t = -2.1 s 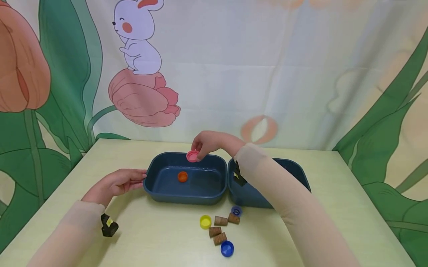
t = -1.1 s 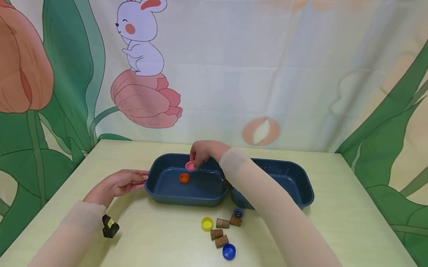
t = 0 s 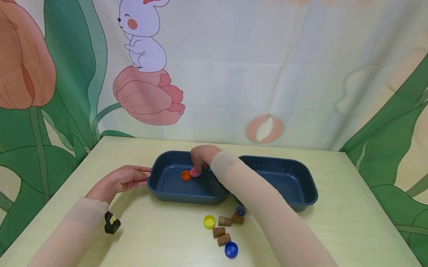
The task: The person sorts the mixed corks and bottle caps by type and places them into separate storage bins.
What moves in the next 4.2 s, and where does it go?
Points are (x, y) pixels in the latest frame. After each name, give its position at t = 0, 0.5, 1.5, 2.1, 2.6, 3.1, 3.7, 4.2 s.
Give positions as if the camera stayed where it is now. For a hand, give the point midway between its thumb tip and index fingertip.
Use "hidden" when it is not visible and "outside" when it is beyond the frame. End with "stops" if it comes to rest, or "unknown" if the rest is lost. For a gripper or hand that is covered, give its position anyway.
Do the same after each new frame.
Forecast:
right hand: (196, 167) (195, 168) (191, 172) (193, 169) (192, 158) (206, 151) (233, 167) (239, 199)

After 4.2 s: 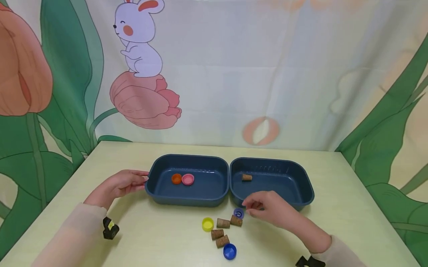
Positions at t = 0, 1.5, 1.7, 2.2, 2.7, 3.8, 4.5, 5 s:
brown cork: (236, 221) (235, 220) (236, 220) (237, 221) (247, 211) (257, 173) (254, 177) (254, 184)
right hand: (236, 201) (230, 214) (231, 213) (232, 212) (242, 204) (250, 168) (247, 172) (246, 178)

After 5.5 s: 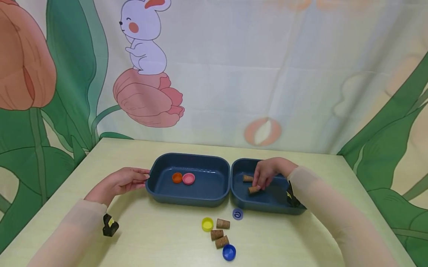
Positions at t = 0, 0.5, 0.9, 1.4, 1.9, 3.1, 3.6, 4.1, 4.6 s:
right hand: (247, 182) (247, 183) (247, 184) (248, 178) (248, 165) (221, 209) (220, 211) (218, 214) (217, 214)

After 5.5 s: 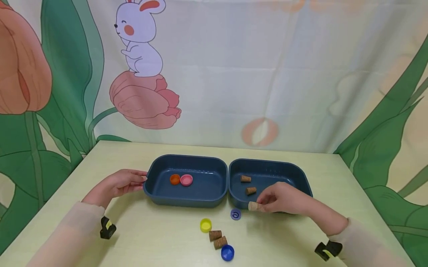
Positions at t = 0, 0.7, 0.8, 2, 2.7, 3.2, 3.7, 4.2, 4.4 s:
pale tan cork: (254, 206) (273, 183) (273, 177) (265, 175) (262, 178) stops
right hand: (248, 200) (266, 178) (266, 173) (257, 170) (254, 172) (253, 174) (254, 175) stops

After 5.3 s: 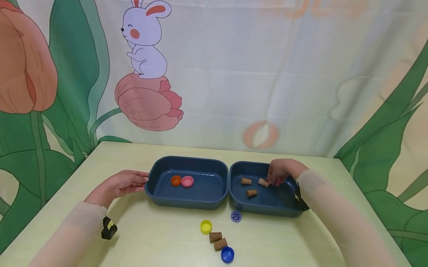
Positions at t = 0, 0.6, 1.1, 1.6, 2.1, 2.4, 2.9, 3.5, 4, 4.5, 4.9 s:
translucent purple bottle cap: (236, 217) (236, 217) (236, 217) (236, 217) (236, 217) (239, 213) (235, 213) (233, 218) (232, 216) (232, 216) (233, 207)
right hand: (259, 175) (257, 165) (257, 169) (245, 195) (238, 204) (236, 205) (233, 206) (231, 209) (230, 208) (229, 208) (231, 199)

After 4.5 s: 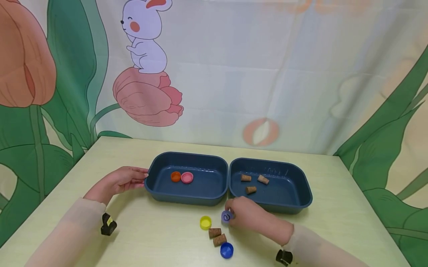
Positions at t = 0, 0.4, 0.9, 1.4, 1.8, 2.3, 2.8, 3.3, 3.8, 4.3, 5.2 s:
translucent purple bottle cap: (227, 217) (228, 207) (229, 186) (219, 164) (208, 159) (201, 159) (194, 163) (194, 168) (198, 172) (197, 175) (196, 181)
right hand: (222, 208) (225, 200) (224, 182) (215, 162) (206, 157) (199, 157) (194, 161) (194, 165) (196, 170) stops

